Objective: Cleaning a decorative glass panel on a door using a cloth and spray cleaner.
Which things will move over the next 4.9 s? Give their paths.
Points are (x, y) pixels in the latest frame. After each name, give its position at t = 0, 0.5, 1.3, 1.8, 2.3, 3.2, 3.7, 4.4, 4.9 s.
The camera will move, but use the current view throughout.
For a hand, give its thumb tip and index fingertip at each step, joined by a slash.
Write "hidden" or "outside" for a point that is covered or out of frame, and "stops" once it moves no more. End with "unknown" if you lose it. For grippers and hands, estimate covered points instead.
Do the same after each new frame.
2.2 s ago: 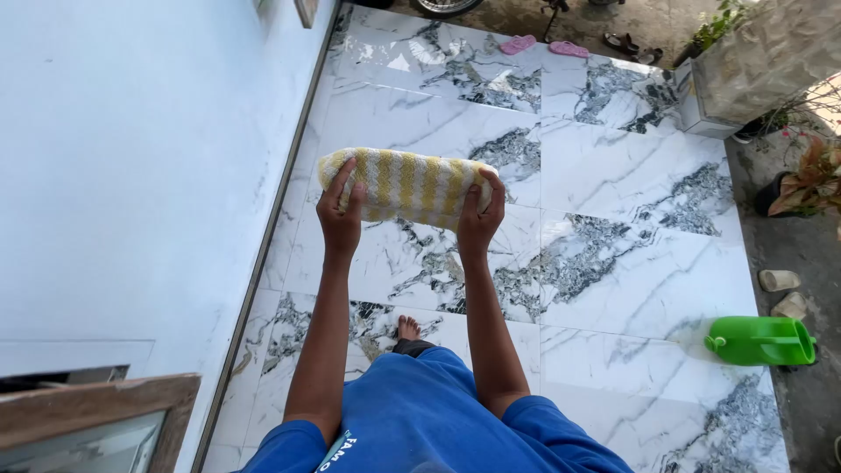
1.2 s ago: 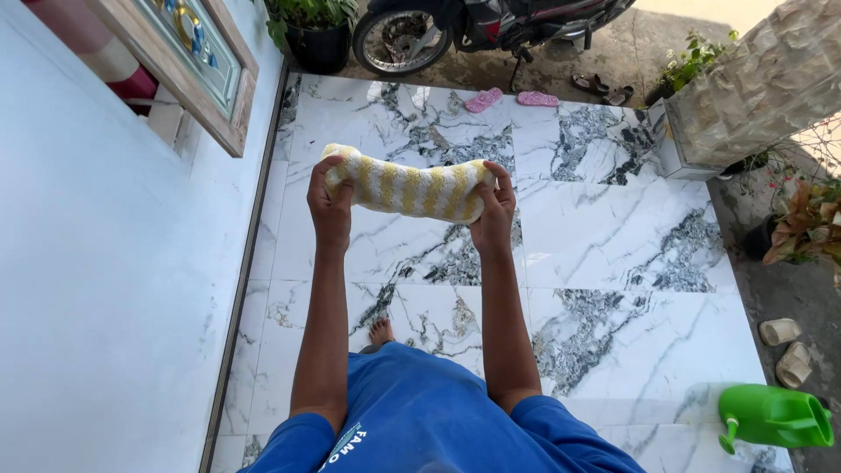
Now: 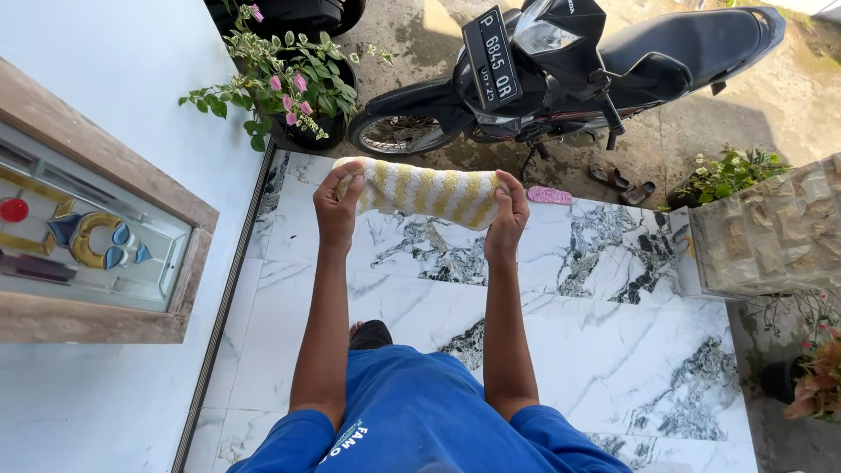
yellow and white striped towel: (420, 191) (413, 96) (397, 14) outside (126, 155) outside outside outside (9, 215)
left hand: (360, 177)/(360, 165) (358, 88)/(361, 75) (342, 9)/outside (236, 13)/(227, 1) (114, 207)/(87, 206) outside outside outside (39, 229)/outside
right hand: (502, 189)/(498, 173) (488, 104)/(486, 91) (459, 17)/(455, 6) outside (168, 107)/(147, 99) outside outside outside (56, 217)/(4, 185)

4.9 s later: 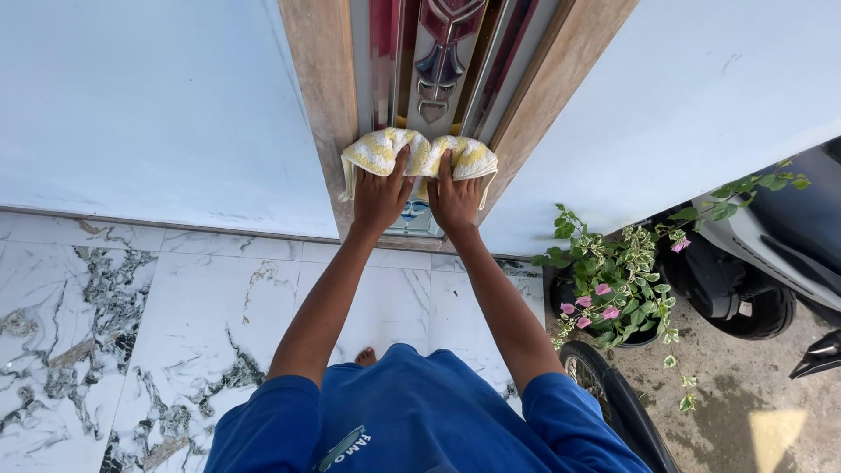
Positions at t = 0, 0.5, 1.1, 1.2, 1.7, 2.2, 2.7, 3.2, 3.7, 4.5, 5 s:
yellow and white striped towel: (423, 158) (432, 137) outside outside outside (434, 134) (423, 172) (451, 104) outside (467, 67) (439, 156)
left hand: (413, 178)/(405, 145) (414, 158)/(412, 120) (463, 0)/outside outside (465, 11)/outside (420, 152)/(419, 118) (411, 192)/(409, 160) (434, 135)/(433, 87) outside (445, 96)/(447, 40) (427, 175)/(424, 142)
right hand: (429, 179)/(447, 149) (441, 157)/(463, 123) outside outside (496, 22)/outside (438, 158)/(464, 126) (429, 192)/(449, 163) (453, 131)/(487, 88) outside (470, 94)/(510, 48) (438, 175)/(466, 146)

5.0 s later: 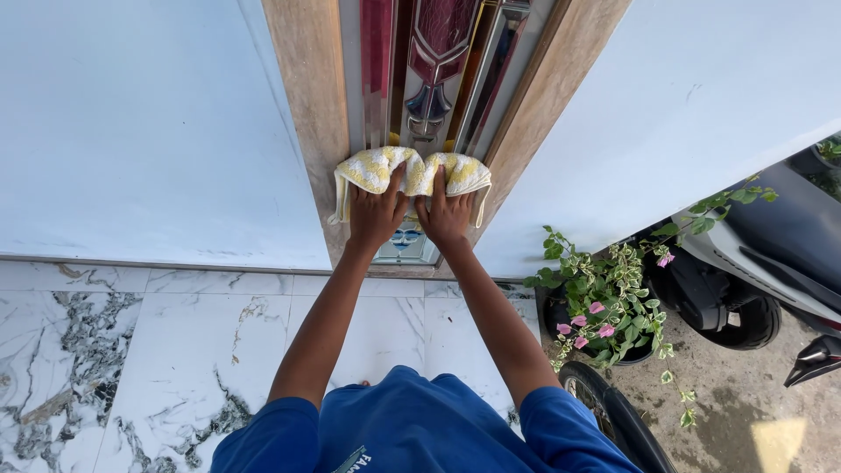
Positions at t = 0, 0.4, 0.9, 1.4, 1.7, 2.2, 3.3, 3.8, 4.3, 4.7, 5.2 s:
yellow and white striped towel: (417, 176) (410, 193) (422, 135) (456, 3) outside (454, 25) (408, 183) (439, 44) outside (443, 43) (406, 163)
left hand: (407, 193)/(402, 163) (401, 210)/(395, 181) (409, 157)/(402, 119) (433, 38)/outside outside (434, 52)/outside (396, 203)/(391, 170) (418, 73)/(415, 13) outside (433, 73)/(427, 18) (396, 184)/(393, 152)
right hand: (417, 194)/(441, 165) (417, 209)/(438, 181) (432, 153)/(460, 118) (469, 21)/outside outside (467, 45)/outside (412, 195)/(429, 163) (449, 61)/(479, 4) outside (456, 67)/(483, 22) (413, 181)/(430, 153)

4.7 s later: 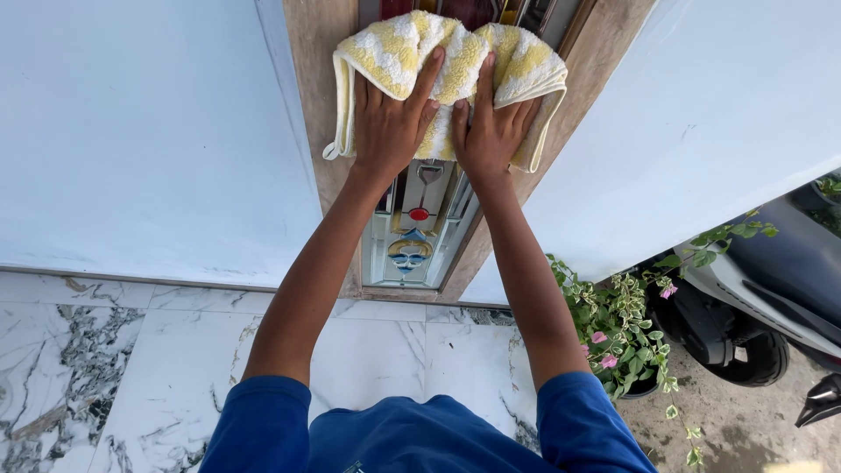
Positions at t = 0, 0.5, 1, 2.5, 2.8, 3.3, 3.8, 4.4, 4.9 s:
yellow and white striped towel: (452, 78) (415, 183) (409, 222) (459, 58) (426, 156) (409, 203) (418, 191) (466, 45) (464, 44)
left hand: (443, 102)/(439, 56) (405, 202)/(403, 172) (398, 238)/(396, 212) (449, 84)/(444, 30) (413, 173)/(410, 139) (396, 220)/(395, 194) (406, 209)/(400, 177) (446, 72)/(441, 6) (451, 74)/(439, 11)
right hand: (463, 98)/(488, 60) (421, 200)/(437, 174) (416, 239)/(429, 212) (468, 84)/(503, 41) (433, 175)/(456, 145) (419, 221)/(431, 194) (426, 209)/(447, 178) (474, 68)/(511, 8) (477, 65)/(513, 9)

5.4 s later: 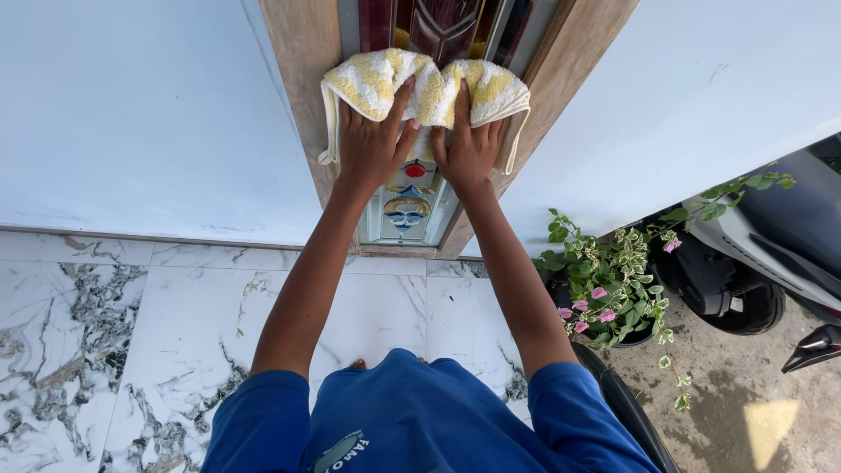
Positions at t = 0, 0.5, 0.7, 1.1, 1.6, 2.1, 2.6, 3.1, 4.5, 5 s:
yellow and white striped towel: (430, 99) (415, 153) (414, 158) (431, 105) outside outside (429, 113) (417, 167) outside (446, 79)
left hand: (417, 122)/(409, 78) (404, 174)/(400, 143) (402, 181)/(396, 148) (414, 137)/(405, 91) outside (444, 25)/outside (413, 138)/(408, 98) (403, 186)/(399, 154) outside (432, 112)/(427, 60)
right hand: (438, 121)/(463, 84) (422, 171)/(439, 143) (422, 174)/(439, 146) (440, 130)/(467, 88) outside (481, 11)/outside (436, 134)/(461, 95) (424, 183)/(441, 152) outside (455, 105)/(483, 64)

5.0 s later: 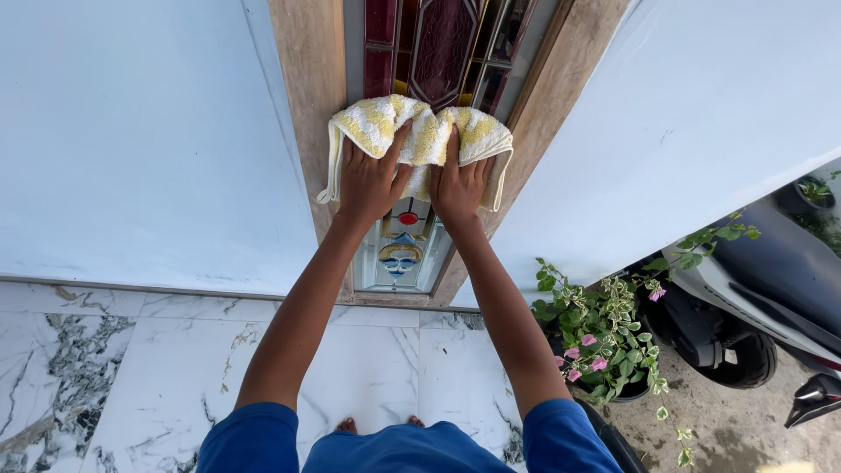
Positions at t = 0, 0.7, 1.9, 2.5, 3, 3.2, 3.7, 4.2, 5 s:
yellow and white striped towel: (423, 138) (397, 217) (439, 54) (420, 139) (405, 202) (403, 215) (402, 256) (293, 327) outside
left hand: (412, 165)/(406, 122) (382, 241)/(383, 212) (415, 84)/(417, 16) (403, 162)/(402, 121) (389, 225)/(388, 193) (388, 240)/(388, 207) (381, 265)/(368, 235) (235, 362)/(201, 345) outside
right hand: (433, 159)/(454, 126) (410, 233)/(418, 206) (450, 76)/(477, 20) (430, 159)/(453, 123) (410, 220)/(425, 188) (409, 234)/(422, 201) (437, 265)/(440, 238) (354, 290)/(363, 255) outside

